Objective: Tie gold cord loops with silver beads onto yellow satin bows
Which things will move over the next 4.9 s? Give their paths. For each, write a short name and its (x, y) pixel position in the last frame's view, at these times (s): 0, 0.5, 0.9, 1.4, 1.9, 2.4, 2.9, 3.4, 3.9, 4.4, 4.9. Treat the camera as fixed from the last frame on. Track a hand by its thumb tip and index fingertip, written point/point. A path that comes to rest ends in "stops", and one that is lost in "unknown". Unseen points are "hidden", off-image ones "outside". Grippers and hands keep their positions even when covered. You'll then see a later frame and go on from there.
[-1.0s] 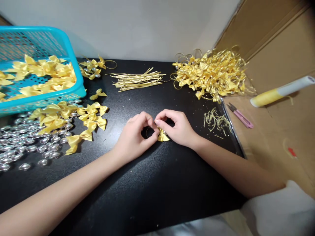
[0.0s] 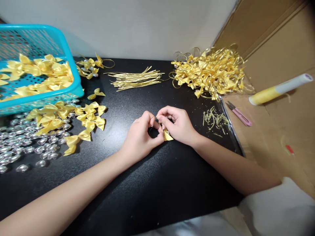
pink thread snips: (239, 114) (239, 114) (239, 114) (239, 114) (236, 110) (194, 120) (179, 134) (177, 134) (179, 133) (242, 109) (240, 111)
left hand: (160, 131)/(151, 129) (162, 132)/(154, 131) (161, 133)/(154, 133) (163, 134)/(166, 133) (165, 136)/(168, 133) (164, 138)/(166, 136) (165, 138)/(166, 137) (164, 138)/(166, 137) (164, 138)/(166, 137) (195, 124)/(198, 125) (164, 126)/(165, 122)
right hand: (157, 117)/(158, 120) (157, 116)/(158, 120) (159, 115)/(159, 117) (180, 115)/(175, 110) (235, 112)/(237, 113) (201, 120)/(199, 122) (179, 135)/(184, 137) (177, 133)/(182, 135) (182, 129)/(186, 135) (241, 112)/(240, 112) (236, 111)/(236, 111)

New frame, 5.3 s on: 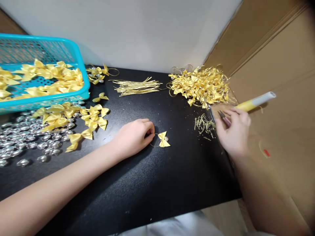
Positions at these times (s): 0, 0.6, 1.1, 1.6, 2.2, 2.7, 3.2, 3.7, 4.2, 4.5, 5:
yellow satin bow with silver bead and gold loop: (163, 139) (154, 122) (153, 122) (154, 122) (154, 124) (149, 128) (150, 124) (152, 123) (201, 88) hidden hidden
left hand: (154, 134)/(151, 137) (140, 119)/(143, 123) (147, 124)/(146, 127) (149, 127)/(149, 129) (147, 125)/(143, 131) (144, 122)/(137, 136) (143, 120)/(137, 133) (147, 124)/(144, 133) (147, 123)/(143, 132) (147, 124)/(143, 132) (106, 111)/(106, 106)
right hand: (215, 119)/(216, 114) (154, 117)/(155, 118) (154, 129)/(158, 128) (157, 125)/(156, 130) (157, 125)/(158, 132) (158, 123)/(160, 137) (158, 122)/(165, 135) (158, 120)/(160, 134) (203, 79)/(200, 85) (199, 78)/(204, 87) (174, 124)/(179, 132)

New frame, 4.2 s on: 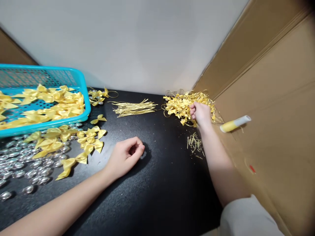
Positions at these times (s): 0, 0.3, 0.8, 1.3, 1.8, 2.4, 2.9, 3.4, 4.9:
plain yellow satin bow: hidden hidden hidden hidden hidden (153, 151) (151, 154) (146, 151) (144, 147)
white spool of yellow thread: (235, 124) (235, 124) (235, 124) (235, 124) (235, 124) (235, 124) (235, 124) (235, 124) (239, 116)
left hand: (144, 146)/(140, 154) (144, 147)/(140, 155) (105, 134)/(105, 129) (98, 118)/(101, 119) (97, 150)/(95, 148) (154, 155)/(147, 155) (152, 159)/(154, 152) (145, 156)/(151, 146) (145, 146)/(141, 135)
right hand: (193, 104)/(190, 109) (190, 103)/(194, 111) (169, 146)/(173, 153) (158, 155)/(161, 163) (157, 157)/(160, 165) (207, 146)/(206, 149) (219, 166)/(216, 166) (256, 158)/(255, 156) (230, 118)/(235, 115)

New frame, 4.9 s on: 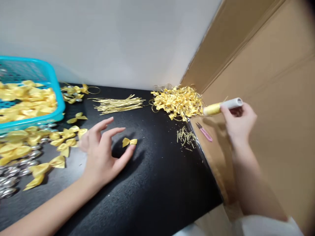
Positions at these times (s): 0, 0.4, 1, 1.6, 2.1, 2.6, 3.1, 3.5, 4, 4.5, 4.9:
white spool of yellow thread: (222, 107) (133, 145) (124, 132) (136, 138) (118, 134) (135, 147) (133, 156) (131, 155) (139, 154) (141, 139) (138, 142)
left hand: (131, 143)/(126, 131) (129, 151)/(123, 142) (110, 138)/(113, 139) (124, 142)/(126, 151) (104, 133)/(122, 141) (128, 141)/(126, 153) (127, 149)/(130, 155) (124, 147)/(129, 151) (127, 152)/(132, 149) (129, 147)/(127, 140) (134, 159)/(124, 145)
right hand: (214, 109)/(219, 107) (141, 147)/(146, 132) (147, 144)/(153, 126) (134, 150)/(140, 149) (140, 144)/(146, 146) (139, 150)/(139, 143) (136, 149)/(136, 154) (129, 166)/(131, 161) (140, 140)/(144, 144) (138, 178)/(143, 185) (136, 154)/(140, 154)

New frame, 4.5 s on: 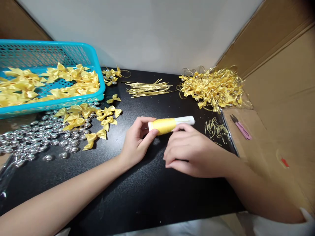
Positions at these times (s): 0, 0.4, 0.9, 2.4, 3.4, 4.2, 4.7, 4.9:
white spool of yellow thread: (171, 124) (169, 126) (164, 124) (162, 128) stops
left hand: (158, 130)/(156, 123) (163, 142)/(155, 127) (166, 146)/(152, 132) (167, 143)/(155, 130) (166, 141)/(154, 130) (165, 140)/(154, 129) stops
right hand: (169, 162)/(174, 169) (167, 137)/(169, 138) (167, 136)/(167, 140) (166, 135)/(168, 137) (166, 133)/(167, 138) (171, 127)/(168, 124) (173, 123)/(171, 119) (170, 132)/(166, 119)

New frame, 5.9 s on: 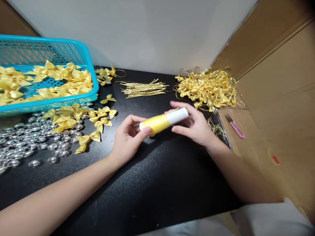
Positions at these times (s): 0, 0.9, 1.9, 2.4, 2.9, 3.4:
white spool of yellow thread: (164, 121) (156, 116) (159, 114) (158, 119) (136, 104) (142, 116)
left hand: (152, 128)/(146, 124) (148, 122)/(141, 128) (143, 115)/(146, 121) (138, 110)/(145, 119) (118, 99)/(123, 106) (122, 106)/(124, 115)
right hand: (172, 130)/(170, 107) (172, 119)/(174, 122) (161, 136)/(160, 139) (199, 97)/(199, 101) (233, 88)/(236, 92) (223, 94)/(232, 89)

